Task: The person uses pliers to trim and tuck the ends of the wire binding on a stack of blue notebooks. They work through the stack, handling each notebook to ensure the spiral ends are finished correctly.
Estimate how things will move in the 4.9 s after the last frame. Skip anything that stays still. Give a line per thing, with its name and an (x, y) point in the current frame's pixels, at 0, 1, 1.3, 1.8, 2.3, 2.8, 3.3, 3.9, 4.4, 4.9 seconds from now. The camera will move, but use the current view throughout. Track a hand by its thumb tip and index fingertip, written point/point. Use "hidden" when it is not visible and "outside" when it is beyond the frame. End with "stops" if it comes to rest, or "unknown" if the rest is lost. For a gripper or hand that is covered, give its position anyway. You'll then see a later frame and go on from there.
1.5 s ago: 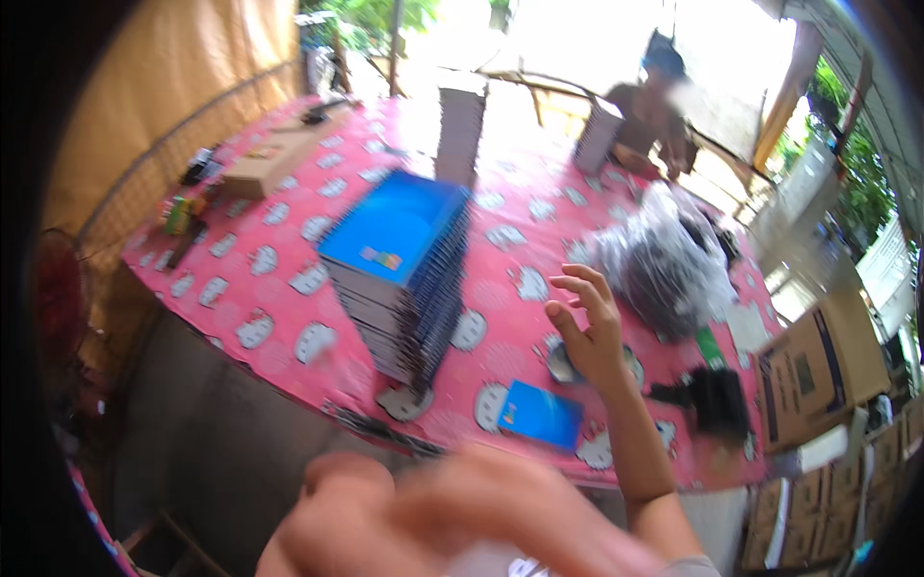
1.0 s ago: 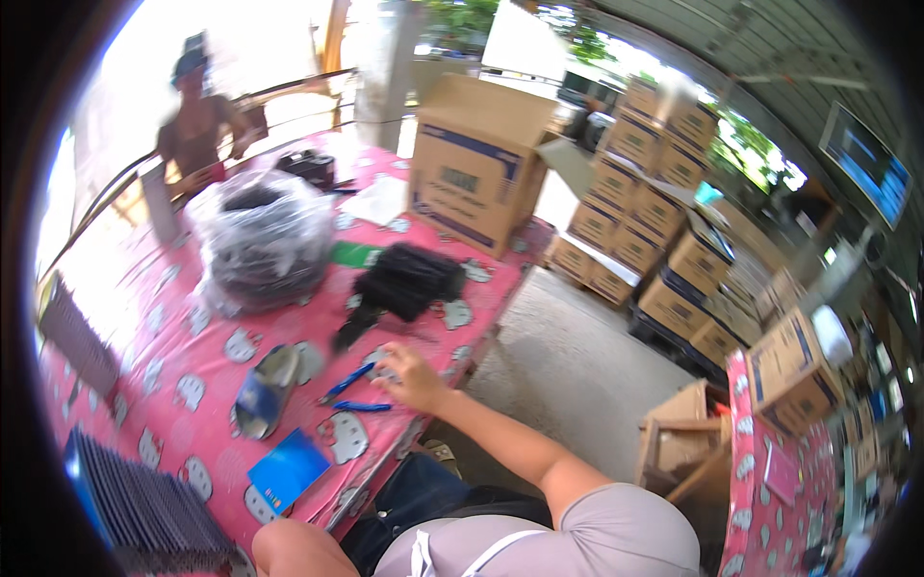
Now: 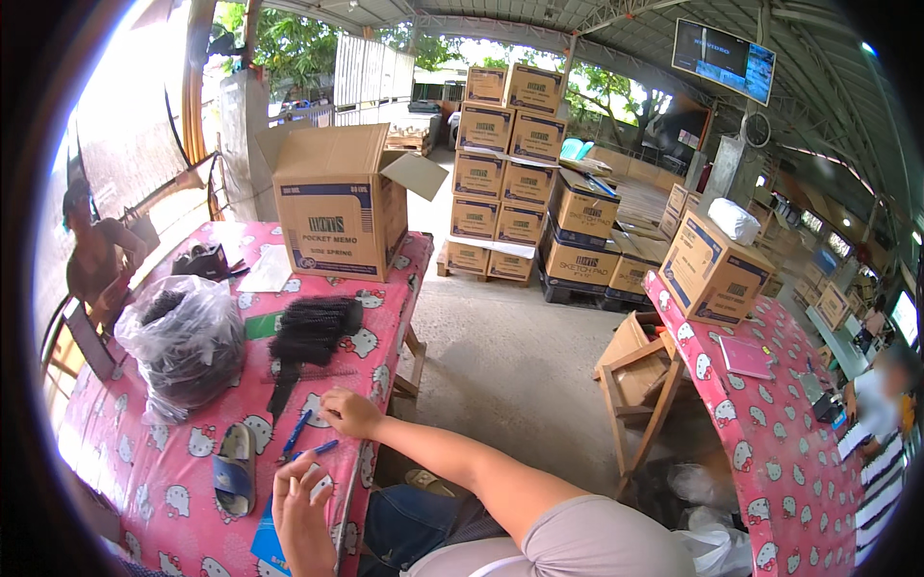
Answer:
blue-handled pliers: (302, 441) (302, 441) (309, 428) (299, 418) (289, 408) stops
blue-strapped slide sandal: (235, 469) (235, 469) (235, 469) (235, 469) (225, 475) (218, 435) stops
blue notebook: (271, 538) (271, 538) (271, 538) (271, 538) (281, 520) (291, 517) (266, 518) (280, 513) (282, 512) hidden
left hand: (288, 483)/(305, 462) (305, 505)/(275, 489) (297, 505)/(267, 490) (252, 518)/(227, 512) (267, 528)/(240, 513) (274, 526)/(259, 520) (257, 534)/(243, 529) (259, 512)/(250, 506) (262, 513)/(256, 511) (267, 514)/(258, 509)
right hand: (321, 413)/(326, 410) (312, 415)/(316, 408) (296, 427)/(299, 408) (273, 477)/(263, 457) (248, 493)/(226, 466) (292, 511)/(253, 474) (286, 522)/(271, 505) (282, 408)/(281, 395) (294, 372)/(292, 365) (284, 369)/(281, 347)

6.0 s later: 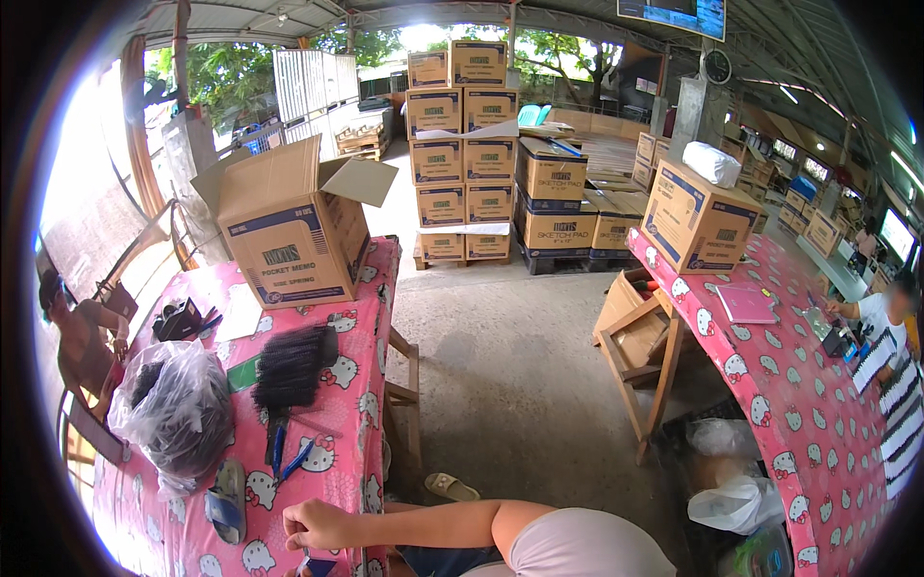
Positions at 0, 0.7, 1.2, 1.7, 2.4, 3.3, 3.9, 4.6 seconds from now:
blue-strapped slide sandal: (227, 501) (227, 501) (227, 501) (227, 501) (230, 500) (293, 537) (272, 540) (253, 549)
blue notebook: (316, 567) (313, 575) outside outside (314, 574) (321, 576) (315, 574) (309, 571)
left hand: (302, 566)/(294, 570) (303, 566)/(294, 566) (311, 574)/(296, 570) (306, 571)/(296, 567) (311, 574)/(290, 572) outside (296, 576)/(265, 571) outside
right hand: (293, 542)/(295, 536) (314, 564)/(297, 543) (313, 572)/(306, 554) (311, 571)/(305, 556) (257, 509)/(232, 487) (328, 543)/(298, 533) (308, 546)/(279, 534) (293, 555)/(262, 543)

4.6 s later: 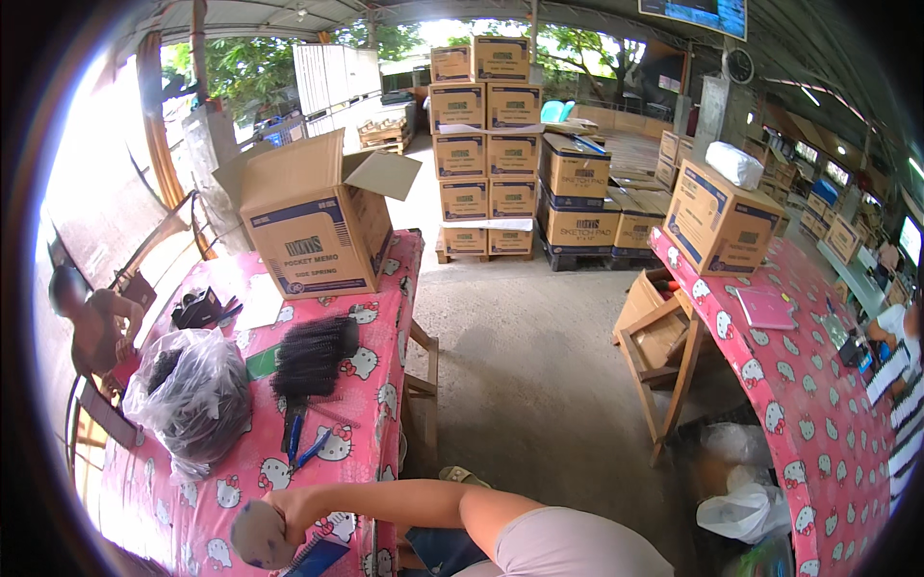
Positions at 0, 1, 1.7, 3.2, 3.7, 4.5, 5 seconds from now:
blue-strapped slide sandal: (261, 535) (255, 507) (255, 507) (255, 507) (255, 507) (240, 546) (232, 505)
blue notebook: (316, 558) (304, 573) hidden outside hidden hidden hidden
left hand: outside/(274, 575) (298, 575)/(286, 567) outside outside unknown
right hand: (301, 542)/(271, 530) outside/(300, 553) outside (358, 567)/(345, 565) unknown

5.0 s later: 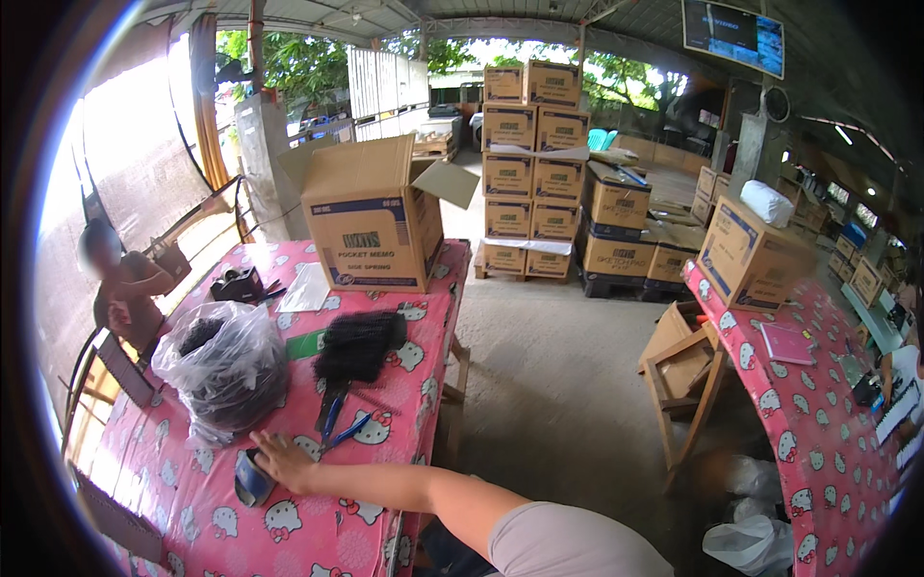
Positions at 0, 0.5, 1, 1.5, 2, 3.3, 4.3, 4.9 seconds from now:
blue-handled pliers: (338, 428) (338, 428) (338, 428) (338, 428) (350, 428) (197, 540) (217, 535) (210, 540)
blue-strapped slide sandal: (257, 473) (271, 457) stops
left hand: (262, 576)/(241, 572) (282, 555)/(253, 548) (297, 525)/(260, 512) (286, 546)/(244, 539) outside (197, 566)/(189, 570) (198, 574)/outside (206, 574)/outside
right hand: (283, 482)/(271, 460) (371, 504)/(362, 493) (659, 393)/(615, 396) (374, 430)/(370, 398) (353, 450)/(344, 412) (220, 552)/(187, 511) (230, 554)/(229, 502) (226, 556)/(212, 500)

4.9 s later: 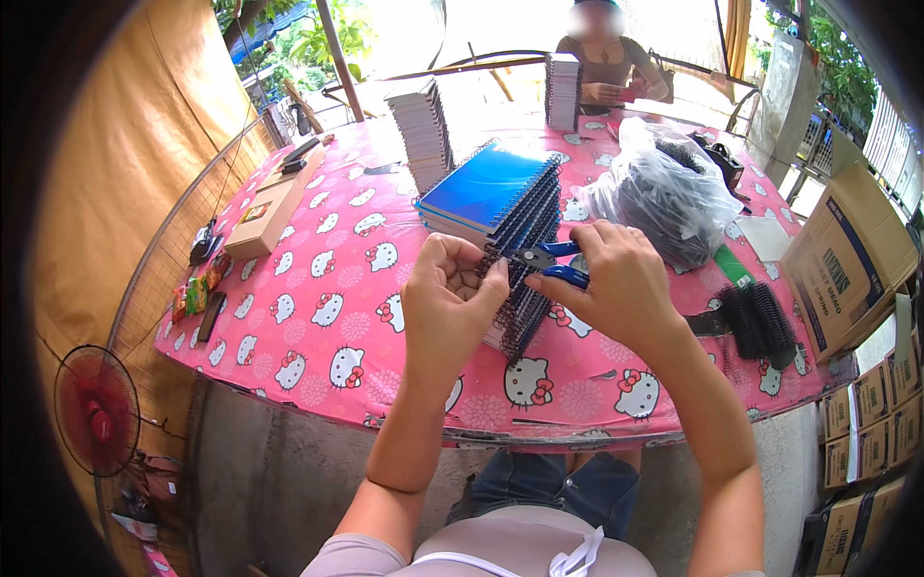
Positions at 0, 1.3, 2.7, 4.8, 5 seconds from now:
blue-handled pliers: (553, 263) (563, 285) (552, 307) hidden (687, 284)
bunch of black wire offcuts: (465, 280) (460, 280) (466, 304) (421, 366) (432, 338)
left hand: (498, 263)/(478, 257) (493, 273)/(464, 257) (493, 298)/(473, 280) (422, 354)/(419, 340) (446, 331)/(438, 319)
right hand: (535, 282)/(588, 249) (542, 302)/(591, 280) (543, 321)/(587, 312) unknown

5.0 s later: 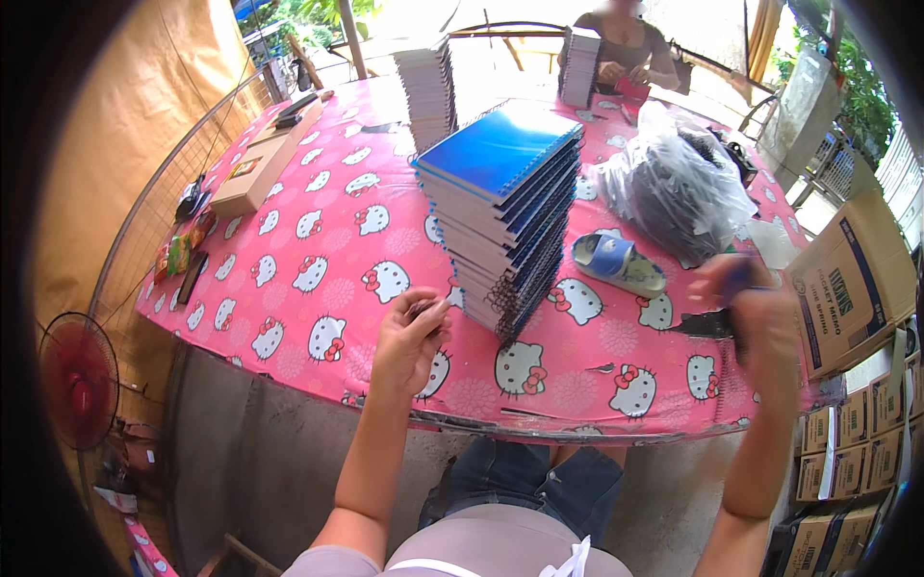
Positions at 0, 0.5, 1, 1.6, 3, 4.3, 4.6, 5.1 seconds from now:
blue-handled pliers: (738, 296) (559, 286) (562, 289) (560, 294) (570, 312) (545, 319) (555, 324) (540, 331)
bunch of black wire offcuts: (424, 313) (477, 293) (473, 293) (472, 293) (470, 304) (475, 315) (476, 320) (478, 323)
left hand: (440, 307)/(432, 292) (514, 293)/(497, 272) (510, 285)/(491, 268) (508, 286)/(486, 270) (505, 304)/(473, 279) (511, 315)/(484, 296) (504, 319)/(480, 303) (509, 324)/(484, 305)
right hand: (728, 318)/(714, 282) (543, 304)/(592, 269) (549, 303)/(598, 277) (546, 315)/(594, 297) (553, 326)/(592, 302) (537, 327)/(575, 312) (539, 334)/(579, 318) (532, 348)/(567, 333)

